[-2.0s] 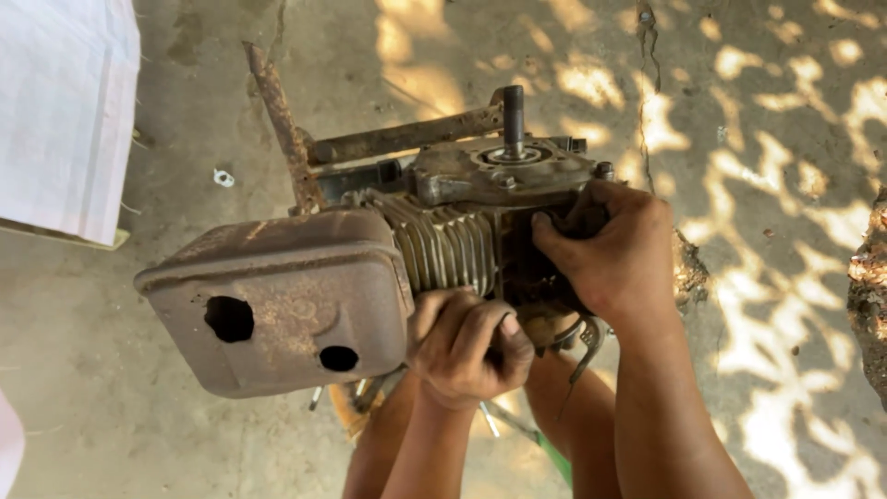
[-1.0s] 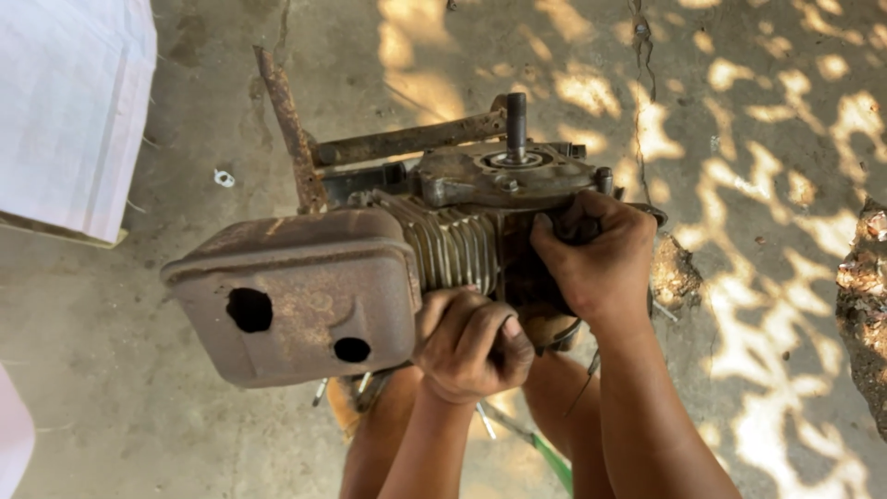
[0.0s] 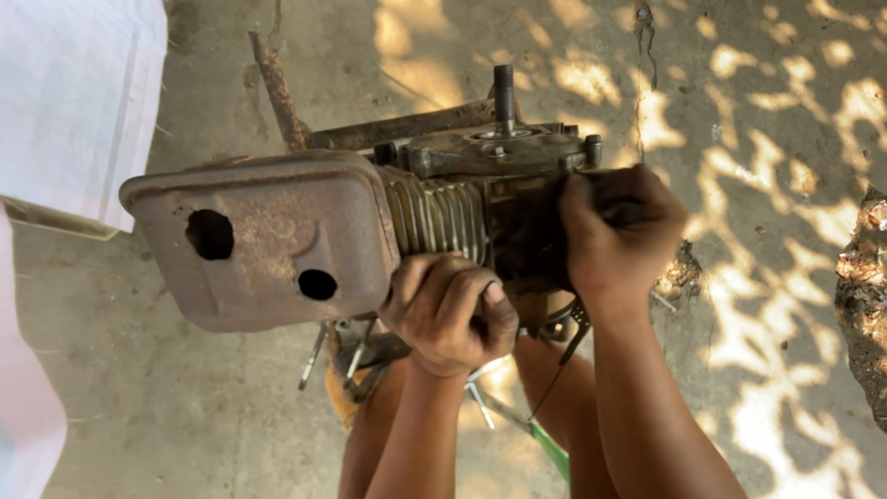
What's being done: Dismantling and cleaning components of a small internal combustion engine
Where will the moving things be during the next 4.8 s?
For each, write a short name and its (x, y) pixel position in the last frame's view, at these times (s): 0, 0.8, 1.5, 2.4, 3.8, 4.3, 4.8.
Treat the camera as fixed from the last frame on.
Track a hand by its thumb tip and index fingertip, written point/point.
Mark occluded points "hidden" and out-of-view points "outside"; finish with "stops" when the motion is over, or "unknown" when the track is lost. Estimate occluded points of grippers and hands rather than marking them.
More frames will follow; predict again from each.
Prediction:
dark greasy rag: (557, 229) (564, 218) (565, 209) (576, 208) (565, 207) (561, 204) (546, 216)
right hand: (568, 182)/(580, 200) (548, 194)/(562, 173) (553, 193)/(565, 164) (555, 185)/(568, 185) (533, 189)/(563, 189) (529, 190)/(555, 187) (516, 202)/(536, 200)

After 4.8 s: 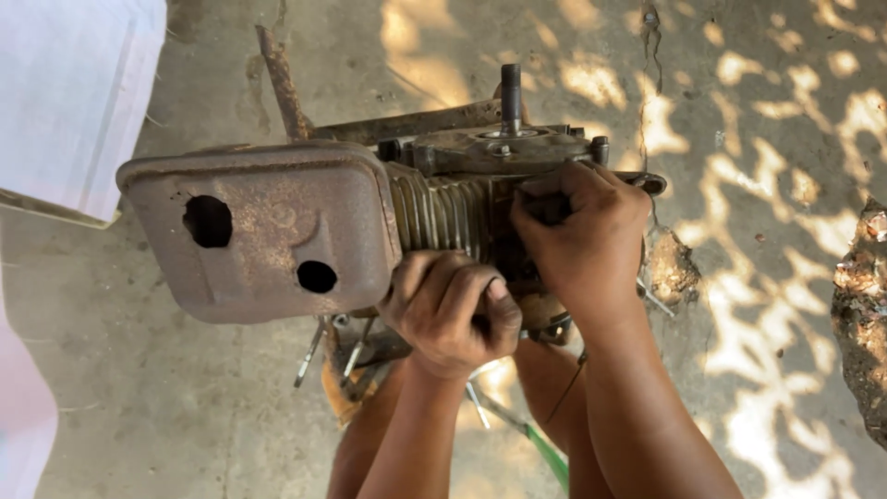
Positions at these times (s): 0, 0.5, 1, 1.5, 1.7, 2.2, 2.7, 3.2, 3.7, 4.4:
small engine with rusty muffler and frame: (457, 218) (452, 212) (446, 210) (447, 208) (441, 209) (442, 201) (439, 203) (440, 196) (448, 191) (449, 194)
dark greasy rag: (546, 212) (563, 204) (564, 198) (563, 199) (568, 201) (580, 207) (572, 255) (745, 243) (574, 221) (571, 218)
left hand: (494, 279)/(494, 290) (492, 274)/(488, 283) (487, 272)/(485, 282) (486, 274)/(484, 283) (482, 268)/(479, 277) (464, 264)/(466, 239) (451, 251)/(462, 242) (466, 253)/(475, 246) (476, 253)/(482, 245) (479, 254)/(485, 247)
right hand: (516, 197)/(536, 196) (527, 198)/(543, 193) (537, 187)/(550, 183) (531, 186)/(545, 181) (538, 194)/(551, 186) (538, 192)/(549, 179) (560, 220)/(580, 213) (878, 190)/(813, 207) (532, 243)/(548, 203) (534, 226)/(537, 208)

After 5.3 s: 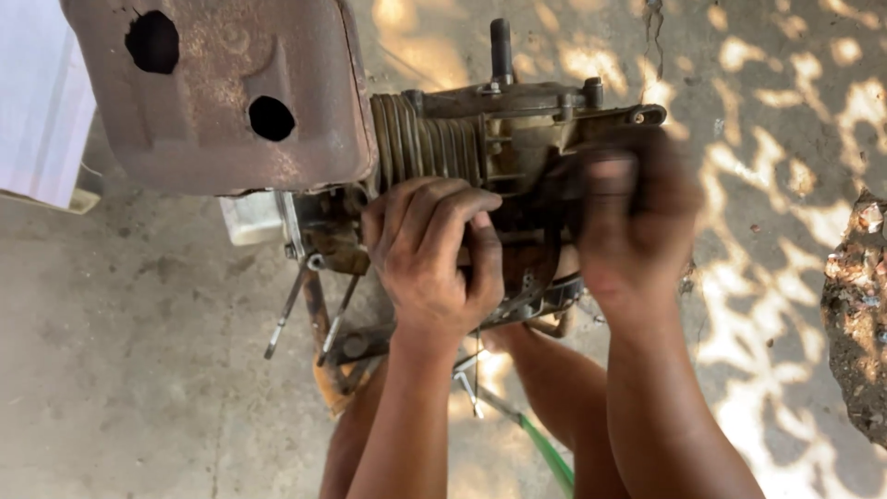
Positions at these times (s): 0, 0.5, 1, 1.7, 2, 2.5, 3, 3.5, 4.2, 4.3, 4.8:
small engine with rusty muffler and frame: (452, 154) (455, 164) (451, 160) (450, 175) (453, 169) (453, 170) (455, 169) (453, 166) (457, 164) (456, 168) (461, 176)
dark greasy rag: (565, 194) (520, 227) (508, 205) (508, 219) (515, 223) (523, 233) (522, 229) (553, 228) (637, 242) (653, 235) (586, 186)
left hand: (481, 215)/(490, 200) (483, 234)/(491, 214) (488, 225)/(490, 207) (489, 246)/(498, 217) (491, 244)/(500, 218) (491, 238)/(499, 218) (493, 232)/(501, 212) (487, 235)/(498, 213) (490, 231)/(496, 208) (485, 234)/(500, 218) (494, 244)/(508, 227)
right hand: (605, 156)/(592, 143) (526, 197)/(538, 182) (493, 249)/(504, 227) (507, 252)/(511, 214) (501, 261)/(504, 220) (496, 252)/(508, 213) (514, 250)/(512, 224) (591, 183)/(584, 196) (681, 162)/(658, 197) (698, 144)/(667, 171) (647, 121)/(619, 106)

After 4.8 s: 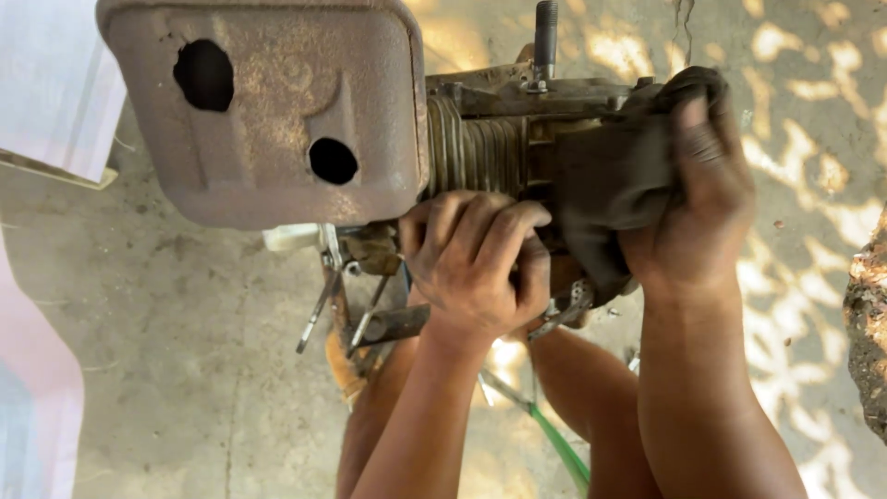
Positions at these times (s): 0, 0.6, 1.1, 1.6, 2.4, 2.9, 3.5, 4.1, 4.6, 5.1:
small engine with rusty muffler and frame: (493, 158) (486, 152) (482, 152) (490, 158) (484, 147) (480, 144) (476, 150) (477, 142) stops
dark greasy rag: (624, 173) (657, 236) (609, 253) (635, 238) (631, 244) (723, 262) (674, 265) (635, 266) (598, 272) (599, 242)
left hand: (524, 230)/(541, 213) (514, 225)/(530, 210) (516, 226)/(532, 209) (519, 230)/(534, 217) (597, 282)/(546, 166) (602, 271)/(545, 192) (582, 262)/(547, 215) (579, 262)/(548, 207) stops
right hand: (697, 105)/(665, 89) (738, 111)/(719, 70) (586, 215)/(574, 169) (643, 126)/(653, 116) (637, 200)/(630, 170) (829, 191)/(867, 155) (697, 214)/(722, 197) (688, 214)/(706, 172) (610, 236)/(638, 160) (603, 242)/(635, 176)

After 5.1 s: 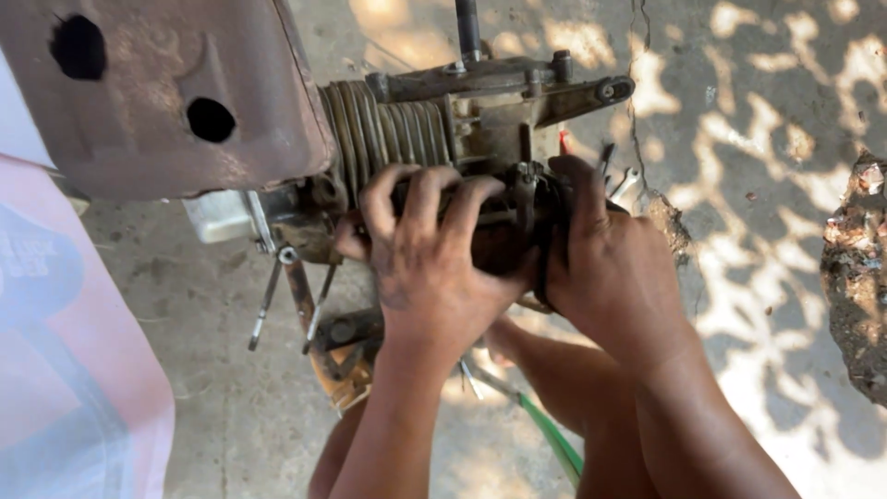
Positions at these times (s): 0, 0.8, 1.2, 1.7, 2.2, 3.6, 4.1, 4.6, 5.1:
small engine with rusty muffler and frame: (420, 141) (417, 136) (417, 134) (419, 138) (417, 151) (414, 172) (414, 172) (419, 185) (420, 189)
dark greasy rag: (549, 229) (545, 259) (566, 248) (567, 246) (559, 252) (601, 237) (636, 245) (602, 226) (583, 211)
left hand: (536, 247)/(493, 193) (525, 245)/(494, 191) (525, 237)/(487, 180) (532, 243)/(492, 199) (531, 249)/(493, 211) (465, 200)/(458, 199) (466, 201)/(458, 206) (469, 221)/(463, 219) (457, 221)/(446, 219)
right hand: (554, 228)/(575, 160) (571, 205)/(575, 141) (581, 219)/(600, 188) (602, 214)/(587, 181) (581, 228)/(604, 136) (614, 192)/(617, 191) (670, 161)/(655, 170) (567, 206)/(567, 176) (556, 224)/(551, 185)

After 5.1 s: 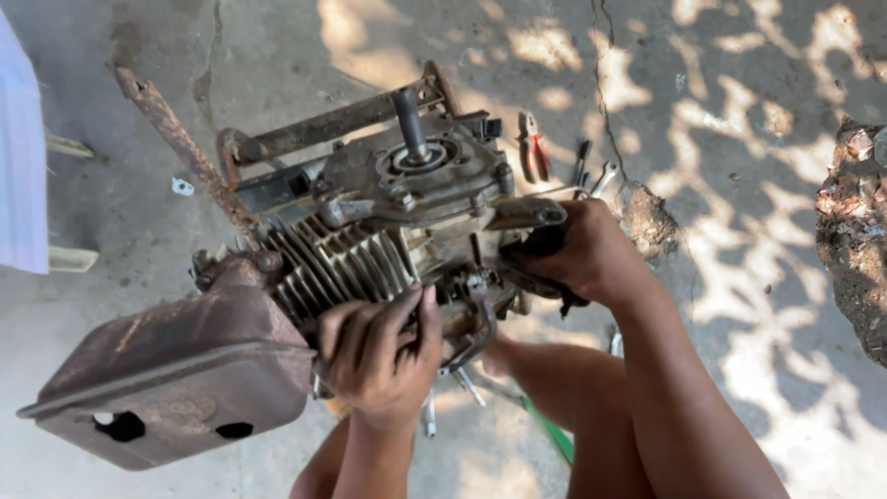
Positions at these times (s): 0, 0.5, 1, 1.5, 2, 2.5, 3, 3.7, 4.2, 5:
small engine with rusty muffler and frame: (383, 265) (386, 263) (373, 258) (377, 252) (389, 237) (379, 231) (389, 220) (397, 227) (395, 228) (391, 235)
dark greasy rag: (543, 249) (551, 259) (528, 260) (530, 244) (526, 242) (574, 256) (540, 242) (552, 239) (550, 242) (560, 261)
left hand: (422, 287)/(410, 291) (418, 279)/(415, 281) (412, 279)/(407, 281) (411, 270)/(405, 278) (459, 277)/(452, 271) (507, 203)/(487, 145) (512, 192)/(496, 130) (509, 196)/(503, 141) (500, 208)/(502, 140) (498, 203)/(500, 143)
right hand: (520, 266)/(512, 226) (507, 256)/(523, 238) (491, 254)/(495, 211) (498, 253)/(500, 221) (499, 249)/(489, 215) (561, 226)/(563, 229) (535, 236)/(528, 207) (534, 252)/(543, 217) (536, 259)/(535, 241) (533, 257)/(534, 209)

